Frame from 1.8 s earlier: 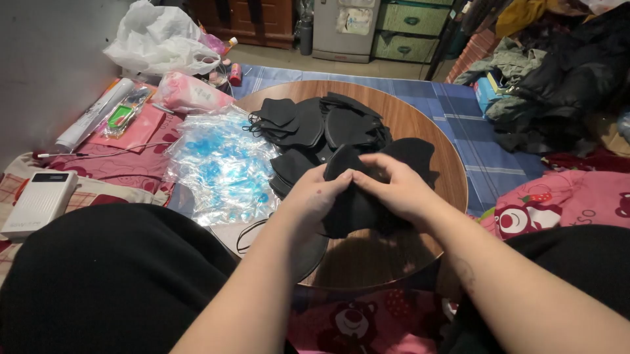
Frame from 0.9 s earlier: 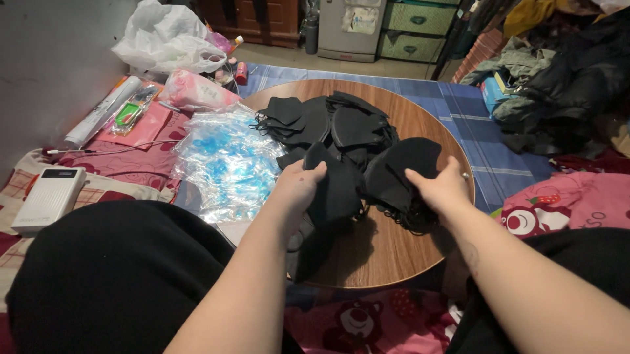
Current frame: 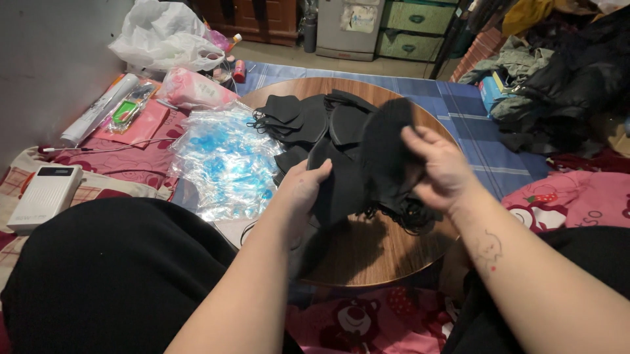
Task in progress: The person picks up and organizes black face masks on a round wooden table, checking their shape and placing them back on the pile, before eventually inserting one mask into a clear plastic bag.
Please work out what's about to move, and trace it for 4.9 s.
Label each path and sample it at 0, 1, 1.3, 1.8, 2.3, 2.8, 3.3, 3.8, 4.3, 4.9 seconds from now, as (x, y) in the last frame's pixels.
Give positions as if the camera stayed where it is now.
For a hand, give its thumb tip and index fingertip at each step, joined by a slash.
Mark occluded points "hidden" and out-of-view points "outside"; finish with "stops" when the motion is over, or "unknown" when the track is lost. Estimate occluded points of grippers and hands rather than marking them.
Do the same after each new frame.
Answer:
stack of black face masks: (335, 184) (348, 193) (351, 192) (344, 188) (327, 179) (328, 180) (333, 183) (336, 187) stops
black face mask: (388, 149) (354, 185) hidden hidden hidden hidden hidden hidden hidden hidden
black face mask: hidden hidden hidden hidden (386, 172) (388, 173) (389, 174) (389, 173) (389, 176) (361, 163)
left hand: (339, 153)/(336, 160) (358, 129)/(364, 160) (362, 163)/(357, 169) (359, 163)/(356, 174) (323, 150)/(324, 155) (326, 151)/(321, 158) (332, 156)/(329, 161) (332, 160)/(330, 166) (333, 164)/(332, 170) (342, 155)/(343, 161)
right hand: (402, 123)/(396, 125) (355, 179)/(358, 170) (355, 184)/(360, 175) (359, 182)/(360, 176) (385, 182)/(411, 156) (389, 195)/(410, 173) (388, 196)/(414, 175) (386, 194)/(410, 173) (398, 176)/(413, 173) (368, 151)/(375, 136)

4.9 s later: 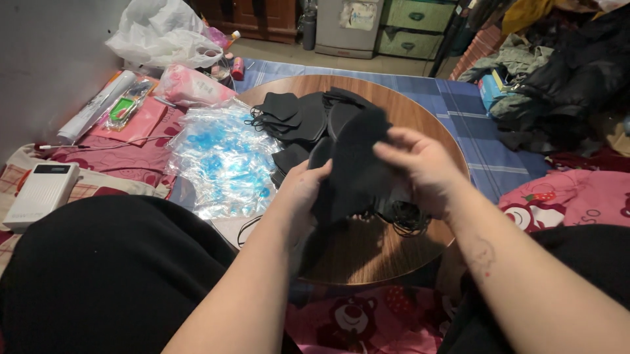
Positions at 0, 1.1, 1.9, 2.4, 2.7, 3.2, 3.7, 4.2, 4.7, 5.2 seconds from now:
stack of black face masks: (333, 187) (349, 191) (343, 186) (319, 174) (323, 178) (313, 174) (331, 189) (347, 191) stops
black face mask: (360, 161) (351, 187) hidden hidden hidden hidden hidden hidden hidden hidden
black face mask: hidden hidden hidden (382, 176) (385, 174) (386, 137) (352, 180) (353, 185) hidden hidden
left hand: (341, 153)/(343, 159) (377, 164)/(361, 170) (359, 162)/(356, 168) (308, 142)/(308, 151) (322, 148)/(315, 156) (300, 147)/(296, 153) (355, 167)/(353, 168) (322, 121)/(358, 161) (377, 163)/(367, 174) (369, 166)/(362, 172)
right hand: (367, 149)/(375, 134) (359, 184)/(361, 166) (354, 175)/(353, 176) (386, 175)/(408, 166) (385, 193)/(409, 173) (396, 128)/(399, 130) (358, 170)/(364, 171) (354, 178)/(360, 172) (356, 182)/(361, 175) (358, 179)/(370, 149)

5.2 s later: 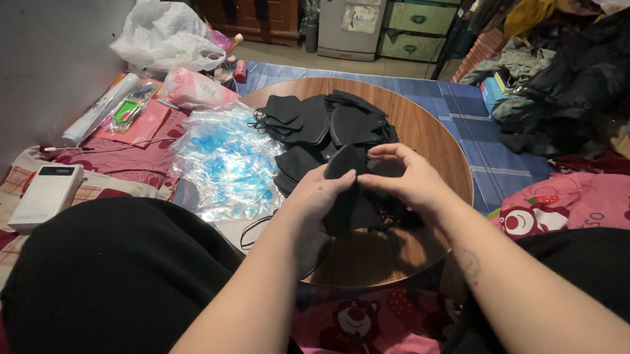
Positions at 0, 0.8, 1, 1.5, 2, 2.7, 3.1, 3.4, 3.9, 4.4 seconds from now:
stack of black face masks: (350, 193) (343, 187) (345, 193) (351, 198) (351, 199) (354, 225) (354, 227) (337, 206) (324, 190) (338, 186)
black face mask: hidden (392, 170) (392, 170) (393, 173) (393, 173) (368, 164) (374, 160) (377, 154) (360, 174) (353, 174)
left hand: (372, 169)/(364, 175) (346, 162)/(341, 167) (353, 168)/(346, 173) (358, 174)/(348, 175) (356, 176)/(348, 178) (373, 204)/(367, 205) (370, 207)/(364, 208) (336, 184)/(334, 187) (331, 149)/(332, 165) (340, 152)/(331, 158)
right hand: (360, 181)/(372, 152) (395, 174)/(422, 165) (394, 191)/(424, 165) (397, 191)/(426, 162) (403, 186)/(425, 154) (390, 188)/(382, 177) (397, 180)/(387, 168) (391, 157)/(388, 153) (382, 170)/(377, 171) (393, 164)/(400, 141)

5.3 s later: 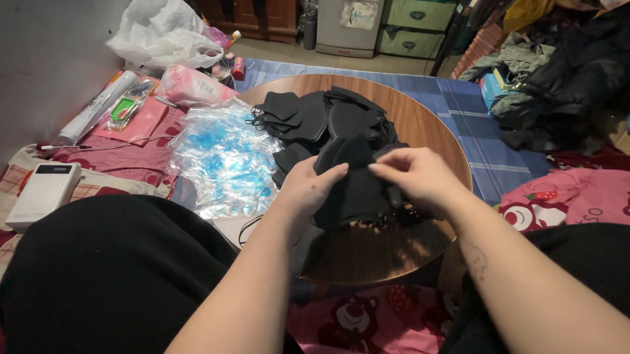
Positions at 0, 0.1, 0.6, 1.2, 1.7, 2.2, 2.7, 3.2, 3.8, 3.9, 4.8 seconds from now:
stack of black face masks: (345, 187) (345, 187) (349, 188) (360, 206) (351, 191) (361, 194) (361, 194) (365, 197) (364, 183) (365, 184) (338, 179)
black face mask: (358, 179) (359, 177) (360, 178) (378, 192) (373, 180) (365, 191) hidden hidden hidden hidden hidden
left hand: (362, 160)/(348, 167) (360, 159)/(343, 165) (366, 163)/(348, 170) (379, 183)/(367, 185) (331, 139)/(344, 173) (371, 160)/(360, 171) (367, 160)/(360, 169) (350, 158)/(347, 187) (350, 156)/(348, 173) (352, 157)/(350, 176) (326, 162)/(320, 171)
right hand: (373, 170)/(373, 165) (395, 157)/(392, 159) (411, 139)/(405, 156) (403, 139)/(393, 151) (372, 162)/(378, 156) (363, 173)/(368, 163) (360, 169)/(359, 156) (354, 173)/(352, 157) (374, 157)/(371, 147) (368, 156)/(364, 146) (395, 192)/(421, 170)

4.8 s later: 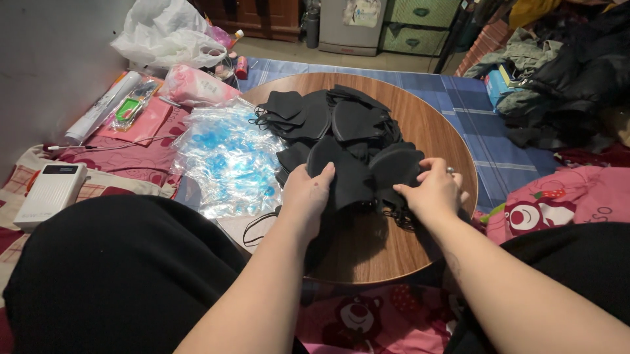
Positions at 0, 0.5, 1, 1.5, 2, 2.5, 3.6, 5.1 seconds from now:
stack of black face masks: (341, 177) (340, 179) (342, 181) (344, 180) (344, 180) (334, 175) (340, 179) (374, 177)
black face mask: (396, 169) (398, 164) (399, 167) (398, 172) (397, 172) (459, 92) (366, 179) hidden
left hand: (328, 160)/(322, 169) (328, 160)/(321, 169) (331, 163)/(323, 172) (330, 165)/(322, 173) (330, 165)/(320, 172) (322, 161)/(321, 170) (356, 157)/(348, 166) (349, 143)/(348, 166)
right hand: (399, 190)/(425, 167) (413, 167)/(427, 164) (422, 165)/(432, 165) (418, 171)/(424, 165) (415, 174)/(421, 171) (496, 105)/(512, 97) (364, 158)/(371, 143) (371, 151)/(376, 156)

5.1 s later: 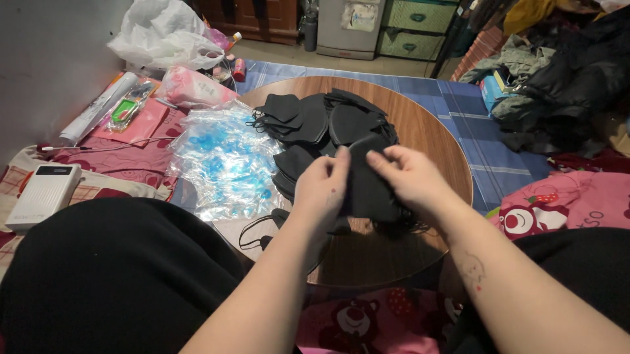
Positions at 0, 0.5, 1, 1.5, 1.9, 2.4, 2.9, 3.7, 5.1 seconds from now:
stack of black face masks: (369, 181) (375, 174) (367, 178) (367, 185) (368, 185) (369, 183) (369, 184) (363, 180) (369, 196)
clear plastic bag: hidden hidden hidden hidden hidden (226, 166) (228, 166) (320, 137) (325, 155)
left hand: (344, 146)/(344, 169) (378, 152)/(345, 124) (366, 145)/(355, 127) (365, 147)/(360, 136) (348, 144)/(355, 141) (268, 195)/(233, 179) (258, 181)/(242, 192) (321, 165)/(321, 150) (287, 153)/(305, 155)
right hand: (367, 155)/(371, 160) (389, 138)/(370, 160) (381, 148)/(363, 169) (364, 142)/(347, 172) (371, 153)/(363, 174) (375, 157)/(373, 172) (371, 161)/(370, 178) (382, 143)/(355, 156) (373, 166)/(360, 161)

